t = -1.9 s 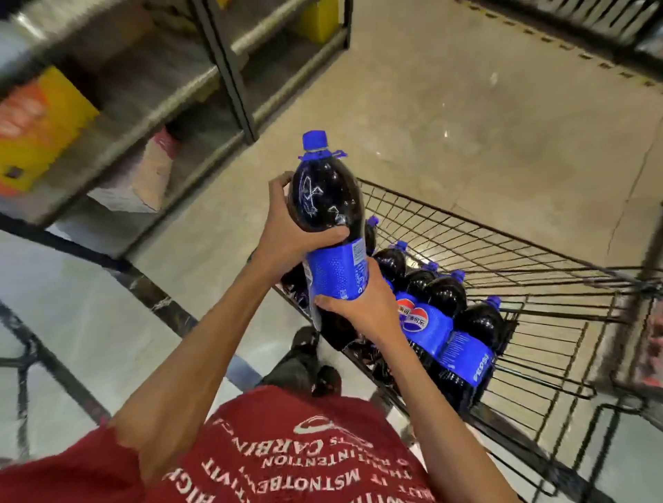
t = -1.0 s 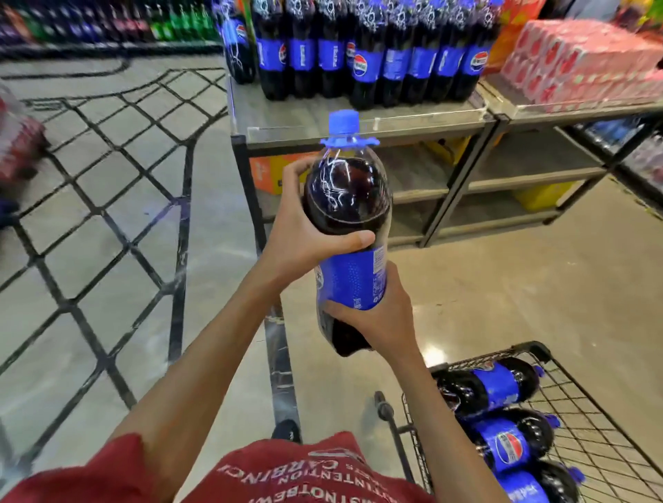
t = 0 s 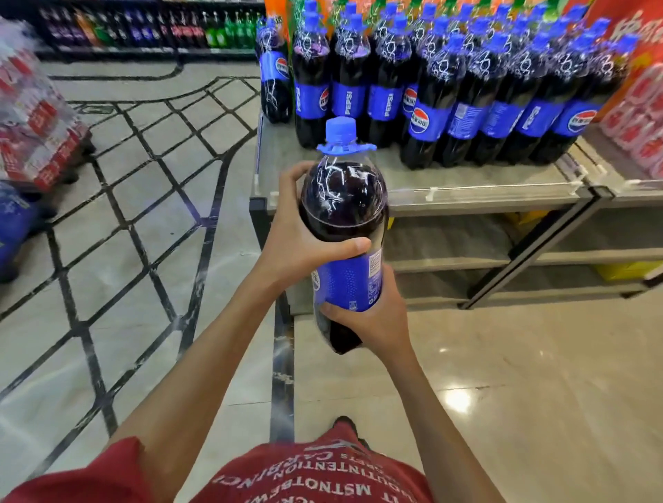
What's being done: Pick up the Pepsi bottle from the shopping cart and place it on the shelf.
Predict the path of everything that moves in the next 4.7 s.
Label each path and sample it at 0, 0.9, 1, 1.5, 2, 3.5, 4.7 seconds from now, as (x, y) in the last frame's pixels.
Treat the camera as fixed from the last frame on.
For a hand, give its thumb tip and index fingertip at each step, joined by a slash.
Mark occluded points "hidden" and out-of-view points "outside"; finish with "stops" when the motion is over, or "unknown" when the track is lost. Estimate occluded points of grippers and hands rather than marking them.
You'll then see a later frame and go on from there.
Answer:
large Pepsi bottle with blue label: (345, 241) (371, 132) (370, 121) (378, 115) (390, 110) (398, 108) (392, 111)
left hand: (365, 243)/(320, 173) (383, 113)/(359, 75) (380, 104)/(360, 65) (383, 102)/(372, 61) (392, 107)/(387, 59) (399, 107)/(392, 59) (385, 145)/(386, 134)
right hand: (321, 304)/(362, 259) (351, 167)/(381, 150) (350, 155)/(379, 138) (355, 145)/(384, 130) (366, 140)/(393, 125) (371, 139)/(409, 133) (419, 177)/(444, 172)

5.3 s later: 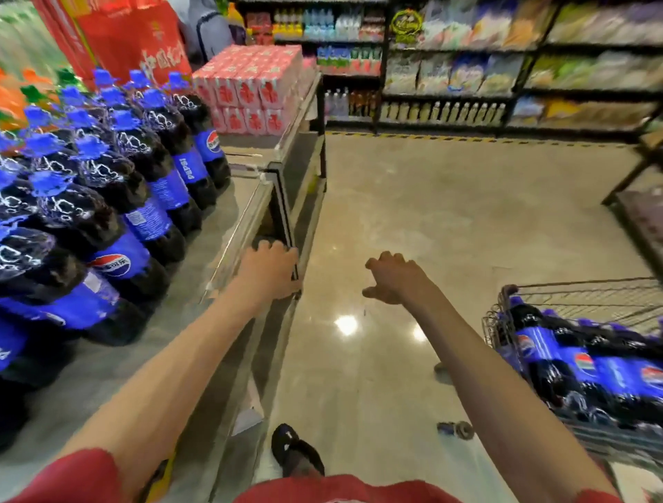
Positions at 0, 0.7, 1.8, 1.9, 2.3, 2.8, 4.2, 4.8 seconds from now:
large Pepsi bottle with blue label: (646, 378) (646, 378) (646, 378) (646, 378) (646, 378) (646, 378) outside outside
left hand: (302, 281)/(294, 250) (548, 301)/(542, 274) outside outside outside outside outside/(662, 339) outside
right hand: (363, 289)/(370, 263) (598, 357)/(616, 336) outside outside outside outside outside outside

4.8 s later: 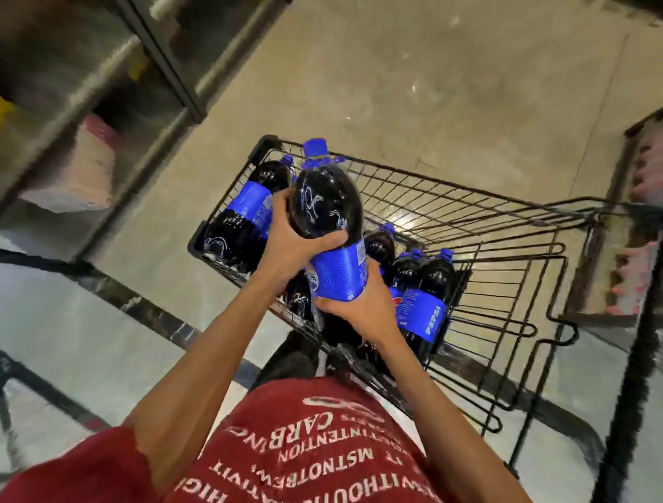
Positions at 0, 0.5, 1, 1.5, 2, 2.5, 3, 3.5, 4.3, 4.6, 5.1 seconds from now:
large Pepsi bottle with blue label: (331, 249) (136, 265) outside outside outside outside outside outside outside outside outside
left hand: (346, 238)/(306, 195) (113, 281)/(6, 225) outside outside outside outside outside outside outside outside outside
right hand: (315, 303)/(348, 263) (161, 359)/(178, 270) outside outside outside outside outside outside outside outside outside

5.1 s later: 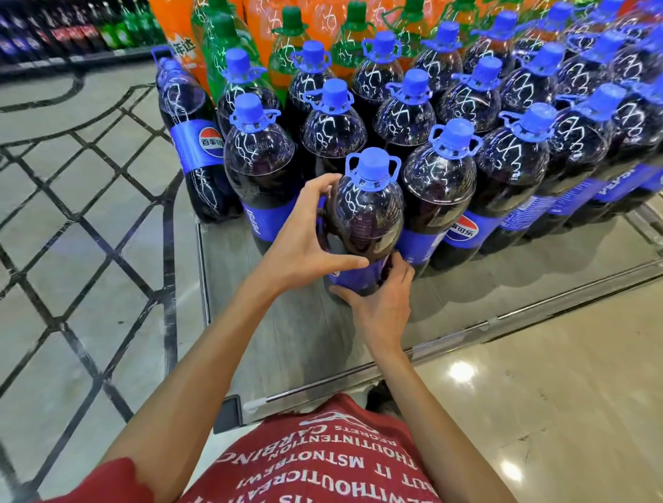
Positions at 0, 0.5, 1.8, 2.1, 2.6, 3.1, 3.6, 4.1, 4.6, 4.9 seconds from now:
large Pepsi bottle with blue label: (363, 228) (359, 220) (346, 211) stops
left hand: (365, 263)/(337, 181) (361, 255)/(328, 178) (333, 270)/(326, 249) (400, 336)/(403, 289) outside unknown
right hand: (331, 285)/(389, 250) (329, 276)/(386, 247) (370, 299)/(392, 266) (447, 379)/(475, 337) outside unknown

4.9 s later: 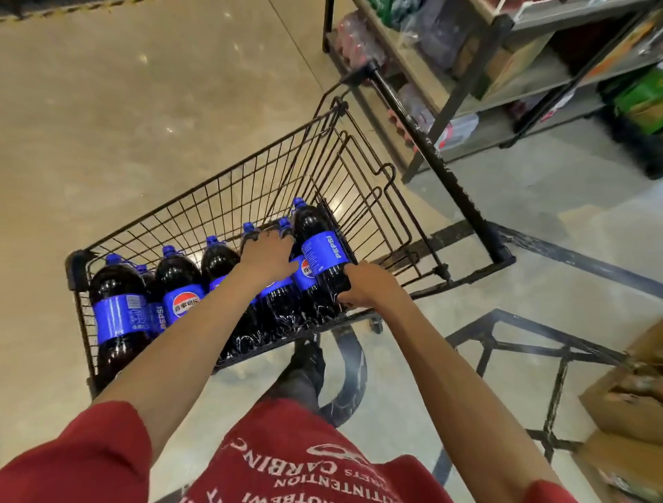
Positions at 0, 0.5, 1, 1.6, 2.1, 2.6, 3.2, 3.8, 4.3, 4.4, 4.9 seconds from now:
large Pepsi bottle with blue label: (323, 252) (323, 252) (324, 250) (321, 254) (314, 254) (305, 241) (205, 308) outside outside outside hidden
left hand: (298, 263)/(287, 243) (314, 231)/(293, 224) (333, 210)/(291, 221) (322, 226)/(293, 223) (317, 237)/(280, 222) (315, 219)/(258, 207) (219, 288)/(93, 313) outside unknown
right hand: (340, 297)/(347, 276) (329, 275)/(344, 260) (328, 277)/(345, 258) (322, 280)/(343, 258) (322, 289)/(334, 260) (331, 286)/(323, 249) (271, 350)/(235, 297) outside outside outside outside

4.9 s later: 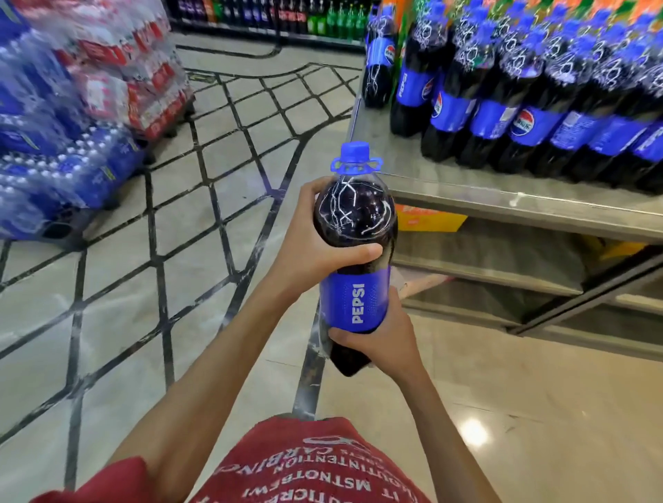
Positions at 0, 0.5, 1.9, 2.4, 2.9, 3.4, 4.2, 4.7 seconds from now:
large Pepsi bottle with blue label: (354, 264) (365, 158) (406, 76) (417, 79) (424, 75) (424, 72) (421, 78) (418, 80)
left hand: (372, 253)/(339, 189) (379, 152)/(354, 112) (409, 86)/(411, 43) (416, 90)/(423, 47) (415, 89)/(424, 45) (416, 88)/(421, 45) (416, 88)/(418, 47) (406, 81)/(402, 67)
right hand: (328, 333)/(365, 287) (344, 222)/(374, 198) (378, 127)/(405, 113) (386, 131)/(416, 117) (390, 123)/(430, 121) (390, 120)/(429, 120) (395, 130)/(429, 119) (407, 131)/(425, 124)

